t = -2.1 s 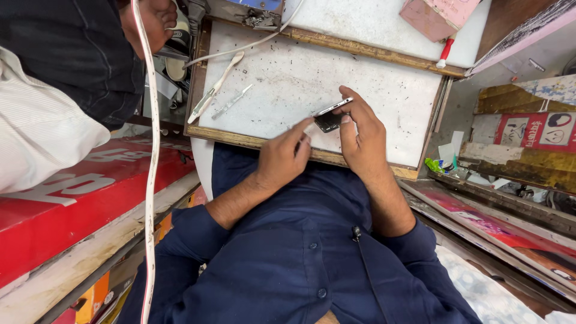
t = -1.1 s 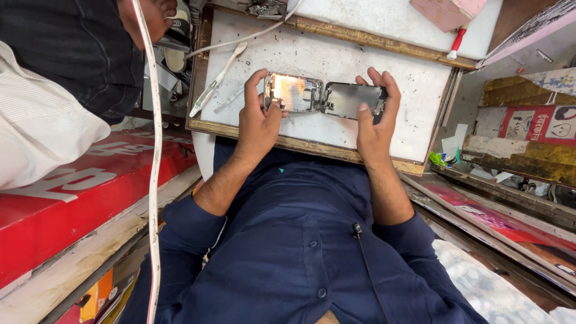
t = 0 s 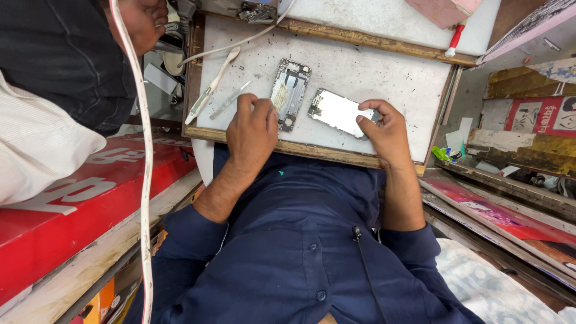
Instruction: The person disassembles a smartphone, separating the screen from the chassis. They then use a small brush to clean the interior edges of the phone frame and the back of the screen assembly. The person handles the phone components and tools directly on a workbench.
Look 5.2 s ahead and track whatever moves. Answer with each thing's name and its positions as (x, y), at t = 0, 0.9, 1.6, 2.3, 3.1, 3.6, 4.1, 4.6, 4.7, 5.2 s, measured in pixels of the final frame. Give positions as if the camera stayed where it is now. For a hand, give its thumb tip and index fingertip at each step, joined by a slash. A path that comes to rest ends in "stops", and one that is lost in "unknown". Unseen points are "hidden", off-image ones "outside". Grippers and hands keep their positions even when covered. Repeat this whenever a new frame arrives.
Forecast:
phone screen assembly: (342, 113) (318, 102) (317, 95) (338, 116) (334, 117) (325, 114) (334, 122) (339, 111) (343, 106) (329, 112)
silver phone chassis: (289, 95) (289, 95) (289, 95) (289, 95) (289, 95) (289, 95) (289, 95) (289, 95) (289, 95) (265, 93)
left hand: (278, 113)/(272, 103) (300, 131)/(298, 114) (302, 129)/(299, 106) (311, 144)/(311, 133) (310, 143)/(307, 137) (294, 133)/(303, 116) (308, 148)/(312, 132) (308, 147)/(310, 127) (301, 143)/(301, 122) (274, 120)/(254, 87)
right hand: (356, 118)/(358, 105) (341, 130)/(340, 120) (330, 131)/(330, 117) (330, 128)/(343, 125) (335, 131)/(343, 130) (341, 136)/(339, 133) (341, 134)/(346, 117) (348, 113)/(351, 98) (350, 108)/(355, 91) (340, 114)/(366, 81)

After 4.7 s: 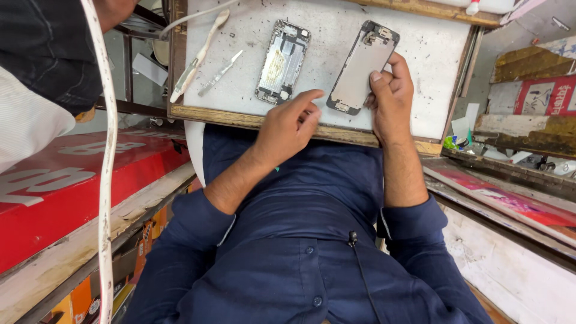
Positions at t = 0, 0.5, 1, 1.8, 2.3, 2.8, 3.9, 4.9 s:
phone screen assembly: (364, 67) (347, 76) (343, 79) (332, 80) (332, 80) (332, 80) (332, 80) (342, 67)
silver phone chassis: (283, 62) (275, 57) (258, 51) (267, 53) stops
red precision screwdriver: (474, 5) (474, 5) (474, 5) (474, 5) (474, 5) (474, 5) (289, 115) (281, 64)
left hand: (316, 113)/(316, 89) (283, 91)/(263, 49) (274, 88)/(252, 51) (313, 113)/(314, 103) (311, 116)/(312, 107) (311, 114)/(313, 107) (302, 107)/(303, 97) (291, 67)/(305, 73)
right hand: (371, 73)/(375, 54) (358, 82)/(387, 42) (350, 84)/(368, 49) (430, 34)/(440, 12) unknown

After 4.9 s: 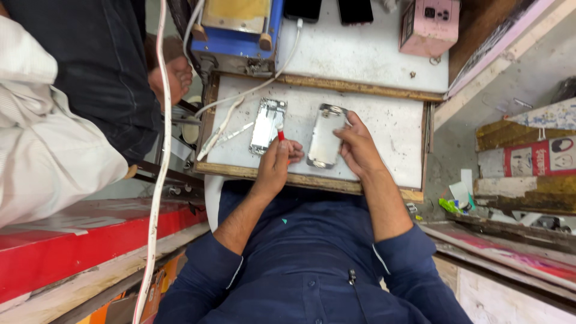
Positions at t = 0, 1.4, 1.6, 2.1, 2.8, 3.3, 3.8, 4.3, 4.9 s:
phone screen assembly: (327, 136) (341, 156) (340, 154) stops
red precision screwdriver: (281, 137) (324, 143) (329, 148) (324, 143) (325, 142) (323, 140) stops
left hand: (287, 136)/(299, 142) (339, 155)/(315, 125) (339, 157)/(331, 139) (335, 153)/(324, 134) (332, 154)/(325, 133) (326, 147)/(327, 131) (330, 149)/(321, 129) (330, 150)/(327, 131) (330, 150)/(325, 133)
right hand: (330, 127)/(330, 108) (344, 142)/(338, 123) (343, 140)/(338, 121) (340, 135)/(342, 119) stops

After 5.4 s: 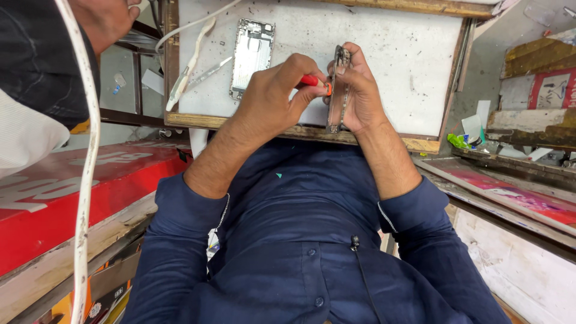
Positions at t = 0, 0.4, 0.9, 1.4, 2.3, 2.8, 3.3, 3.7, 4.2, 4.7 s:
phone screen assembly: (338, 90) (337, 93) (338, 91) (335, 92) (366, 77) (374, 69) (366, 58) stops
red precision screwdriver: (311, 81) (308, 82) (306, 78) (303, 82) (290, 53) (311, 27) (285, 38) (316, 85) (330, 88) (348, 89)
left hand: (325, 92)/(313, 71) (321, 90)/(310, 69) (321, 92)/(309, 60) (326, 92)/(307, 61) (302, 59)/(292, 25) (322, 25)/(325, 20) (296, 35)/(294, 25) (326, 91)/(301, 45) (343, 95)/(325, 59) (354, 97)/(353, 82)
right hand: (338, 69)/(342, 45) (338, 71)/(341, 48) (338, 71)/(343, 47) (335, 73)/(341, 48) (372, 66)/(376, 44) (376, 68)/(380, 39) (366, 68)/(376, 33) (368, 75)/(360, 32) (365, 75)/(358, 34) (367, 73)/(363, 37)

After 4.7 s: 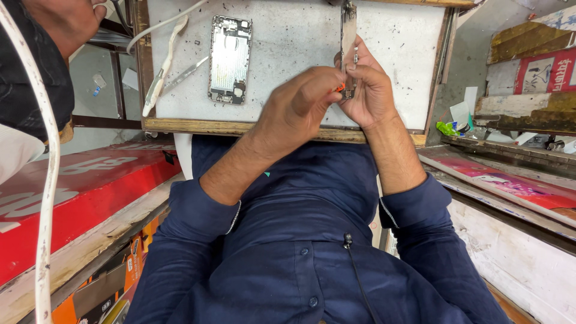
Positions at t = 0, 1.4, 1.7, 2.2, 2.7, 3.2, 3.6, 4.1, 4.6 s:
red precision screwdriver: (331, 87) (302, 69) (298, 75) (284, 74) (280, 88) (283, 91) stops
left hand: (338, 95)/(336, 80) (317, 73)/(292, 42) (314, 78)/(288, 48) (293, 76)/(270, 65) (286, 90)/(267, 78) (290, 92)/(272, 80) (291, 95)/(272, 82) (292, 93)/(279, 88) (292, 95)/(281, 88)
right hand: (351, 69)/(345, 31) (340, 84)/(353, 26) (339, 83)/(356, 19) (333, 76)/(362, 21) (332, 81)/(351, 31) (329, 82)/(347, 34) (329, 83)/(345, 36) (327, 83)/(346, 35) (326, 83)/(345, 40)

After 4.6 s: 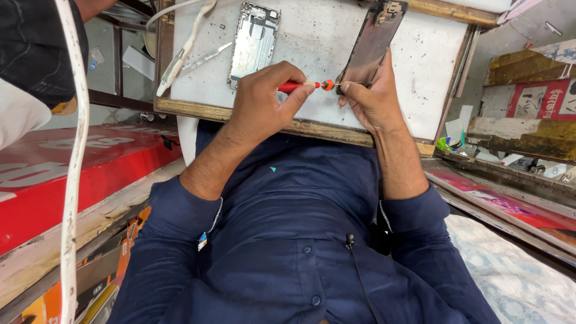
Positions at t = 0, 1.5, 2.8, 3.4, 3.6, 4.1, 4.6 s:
phone screen assembly: (372, 49) (371, 45) (380, 37) (380, 36) (381, 36) stops
red precision screwdriver: (301, 86) (304, 80) (303, 75) hidden hidden hidden hidden
left hand: (312, 90)/(302, 81) (313, 84)/(305, 73) (300, 87)/(297, 77) (322, 83)/(313, 67) (322, 70)/(316, 64) (325, 54)/(321, 51) (312, 68)/(309, 51)
right hand: (344, 82)/(367, 41) (345, 82)/(368, 39) (359, 69)/(372, 38) (359, 68)/(372, 35) (359, 68)/(373, 37) (360, 68)/(373, 37) (375, 60)/(376, 40)

